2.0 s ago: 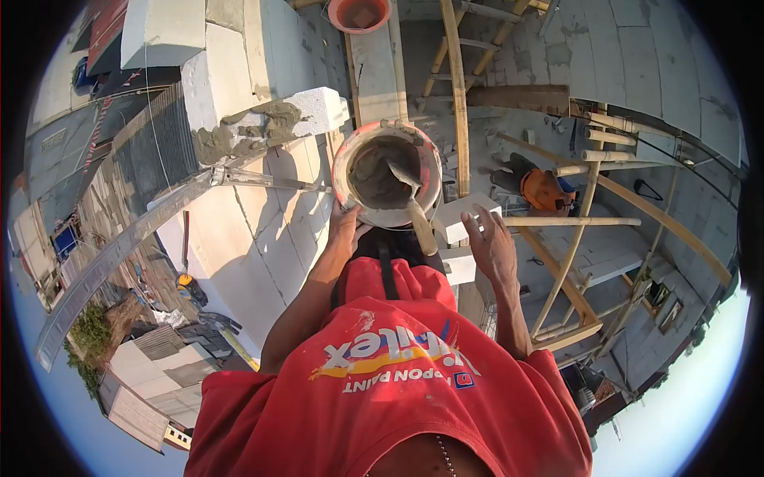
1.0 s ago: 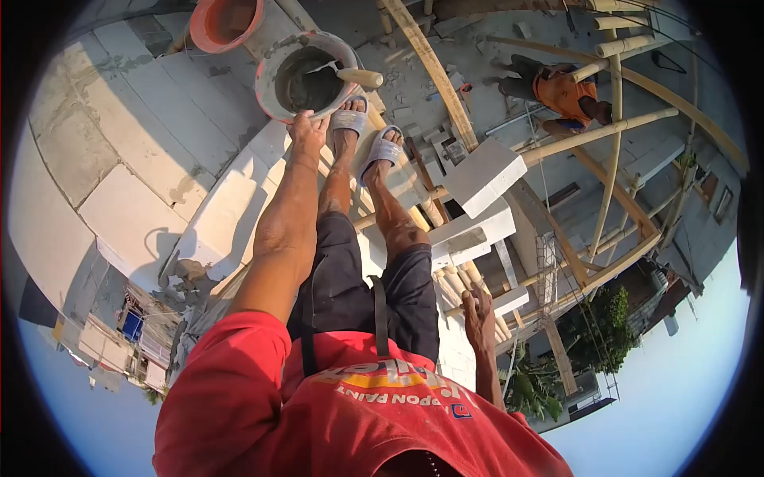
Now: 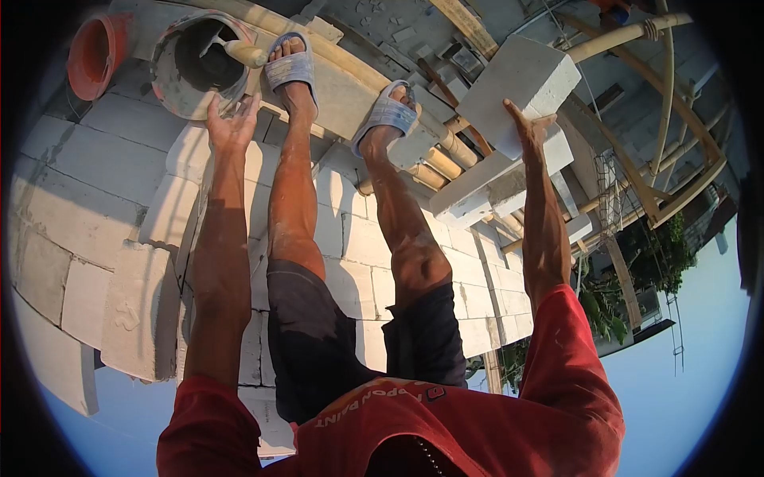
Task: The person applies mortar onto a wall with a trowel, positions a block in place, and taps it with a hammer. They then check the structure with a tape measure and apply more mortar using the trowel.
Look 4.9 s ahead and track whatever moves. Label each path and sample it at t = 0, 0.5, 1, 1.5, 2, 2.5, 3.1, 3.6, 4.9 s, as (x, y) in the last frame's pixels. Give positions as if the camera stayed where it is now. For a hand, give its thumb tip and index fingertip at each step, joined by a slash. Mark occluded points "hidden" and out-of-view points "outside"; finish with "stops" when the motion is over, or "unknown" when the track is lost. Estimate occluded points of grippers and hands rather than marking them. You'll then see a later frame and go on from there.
white concrete block: (518, 93) (520, 92) (543, 211) outside hidden outside outside (132, 464) (160, 446)
left hand: (219, 94)/(244, 92) (284, 164)/(294, 151) (309, 281)/(314, 230) (348, 400)/(426, 324) outside/(179, 467) (170, 476)/(156, 451) outside/(193, 469) (165, 465)/(148, 439) (168, 459)/(158, 445)
right hand: (505, 104)/(552, 117) (507, 106)/(556, 113) (545, 260)/(596, 200) unknown

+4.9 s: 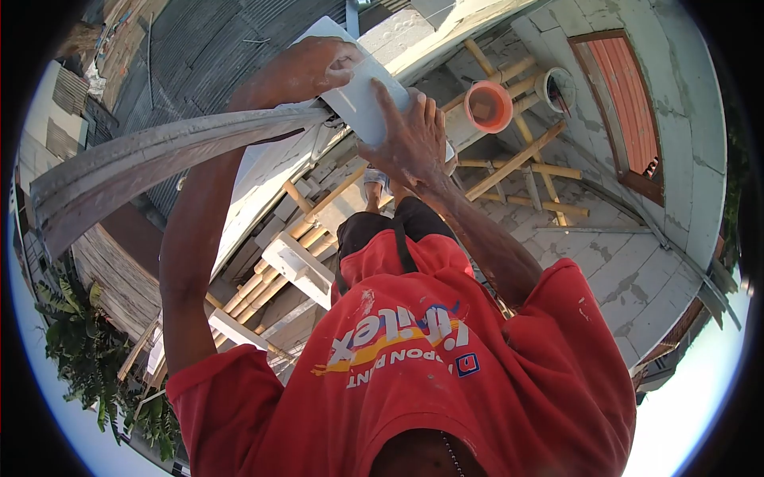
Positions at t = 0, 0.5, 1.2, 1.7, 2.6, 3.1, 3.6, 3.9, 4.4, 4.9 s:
white concrete block: (368, 89) (341, 79) (349, 85) (360, 106) (351, 99) (353, 115) (359, 111) (359, 109) (412, 139) (432, 210)
left hand: (349, 75)/(355, 58) (292, 49)/(285, 27) (250, 92)/(240, 68) (202, 177)/(203, 157) (361, 146)/(352, 122) (359, 157)/(354, 136) (357, 148)/(348, 124) (348, 164)/(337, 144) (366, 168)/(373, 160) (361, 183)/(415, 199)
right hand: (371, 148)/(379, 83) (366, 143)/(376, 83) (365, 147)/(376, 84) (361, 149)/(376, 78) (357, 151)/(376, 76) (360, 158)/(377, 73) (358, 152)/(373, 73) (368, 139)/(375, 69) (434, 164)/(458, 99) (478, 243)/(491, 197)

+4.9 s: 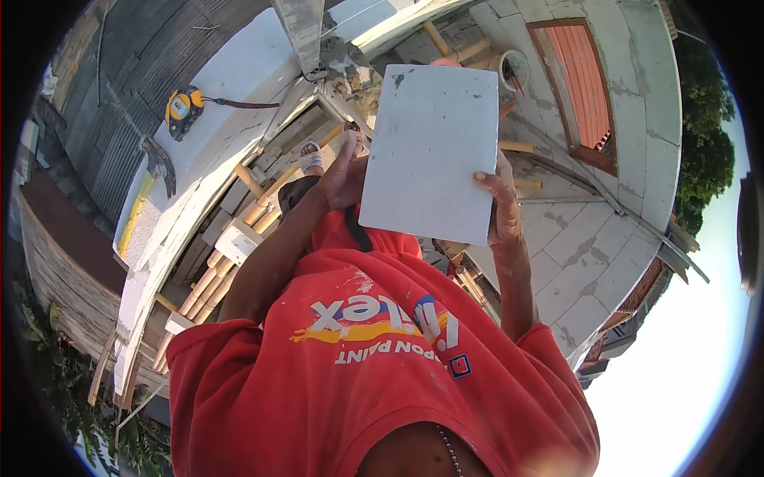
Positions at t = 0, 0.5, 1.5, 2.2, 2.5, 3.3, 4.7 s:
white concrete block: (430, 153) (426, 176) (405, 188) (404, 183) (408, 186) (403, 184) (402, 209)
yellow-handled claw hammer: (144, 194) (144, 194) (139, 197) (88, 211) (92, 265) (485, 270) (418, 268)
left hand: (350, 132)/(400, 153) (392, 188)/(391, 183) (371, 221)/(375, 197) (339, 235)/(339, 203) (343, 233)/(344, 196) (354, 210)/(359, 188) (399, 224)/(378, 187)
right hand: (484, 178)/(482, 143) (472, 202)/(457, 186) (152, 207)/(149, 200) (123, 206)/(125, 193) (146, 267)/(133, 252) (489, 253)/(487, 235) (415, 273)/(409, 273)

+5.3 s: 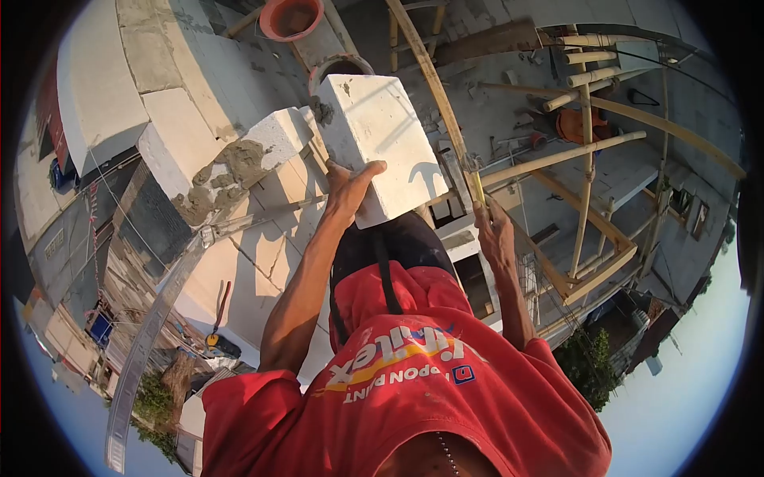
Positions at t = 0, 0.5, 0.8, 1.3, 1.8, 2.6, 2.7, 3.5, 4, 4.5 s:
white concrete block: (380, 148) (380, 168) (380, 174) (386, 171) (387, 167) (381, 168) stops
yellow-handled claw hammer: (476, 191) (463, 181) (428, 179) (415, 169) (405, 142) (397, 164) (398, 157) (396, 163) stops
left hand: (378, 167)/(348, 157) (385, 185)/(352, 185) (387, 183)/(357, 190) (391, 172)/(383, 177) (387, 162)/(379, 169) (384, 164)/(373, 172) (381, 167)/(370, 174) stops
right hand: (477, 205)/(482, 201) (462, 204)/(464, 208) (432, 194)/(437, 204) (421, 185)/(427, 188) (416, 161)/(422, 159) (411, 178)/(417, 178) (411, 171)/(418, 171) (406, 171)/(411, 169) (407, 174)/(414, 173) (406, 176)/(413, 175)

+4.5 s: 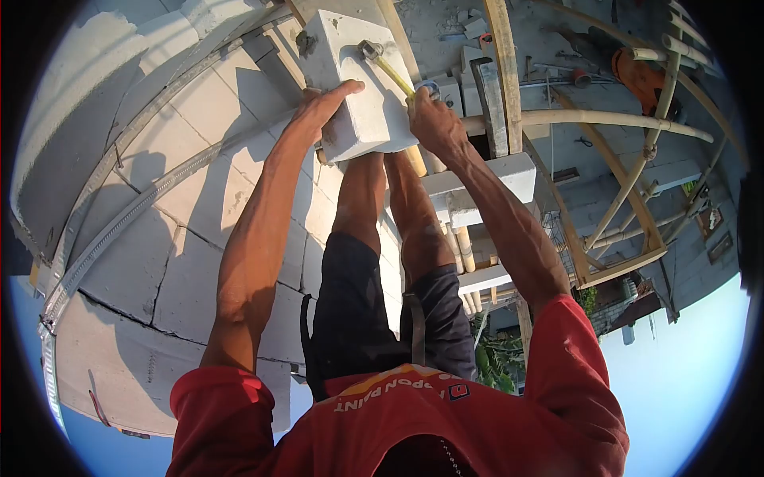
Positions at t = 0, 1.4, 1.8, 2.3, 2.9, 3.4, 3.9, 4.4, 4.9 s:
yellow-handled claw hammer: (393, 74) (420, 81) (429, 44) (486, 69) (408, 92) (425, 96) (424, 88) (434, 96) (441, 107)
left hand: (362, 89)/(340, 96) (362, 89)/(336, 99) (358, 89)/(330, 96) (356, 90)/(337, 92) (358, 98)/(317, 101) (354, 95)/(314, 100) (360, 99)/(318, 104) (357, 97)/(321, 106) (368, 99)/(330, 101)
right hand: (411, 101)/(425, 100) (418, 111)/(433, 108) (429, 83)/(447, 89) (489, 69)/(467, 80) (410, 96)/(412, 118) (425, 99)/(424, 120) (424, 92)/(424, 110) (435, 96)/(432, 116) (441, 110)/(436, 129)

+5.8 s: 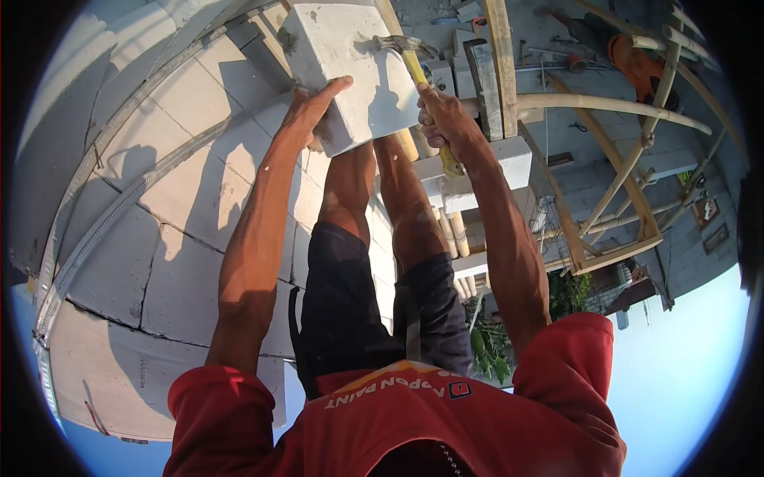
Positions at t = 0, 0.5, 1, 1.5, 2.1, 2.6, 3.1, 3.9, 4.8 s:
white concrete block: (351, 76) (353, 76) (357, 78) (358, 77) (359, 76) (349, 90) (323, 122) outside hidden
yellow-handled claw hammer: (421, 83) (429, 81) (452, 87) (455, 90) (474, 90) outside outside hidden hidden
left hand: (353, 84)/(309, 89) (354, 86)/(309, 91) (363, 90)/(316, 96) (360, 87)/(313, 95) (359, 89)/(311, 90) (357, 103)/(333, 106) (314, 149)/(323, 154) outside/(276, 476) outside
right hand: (420, 85)/(422, 107) (429, 79)/(425, 103) (453, 85)/(449, 108) (455, 85)/(448, 109) (473, 83)/(462, 102) outside (370, 20)/outside unknown

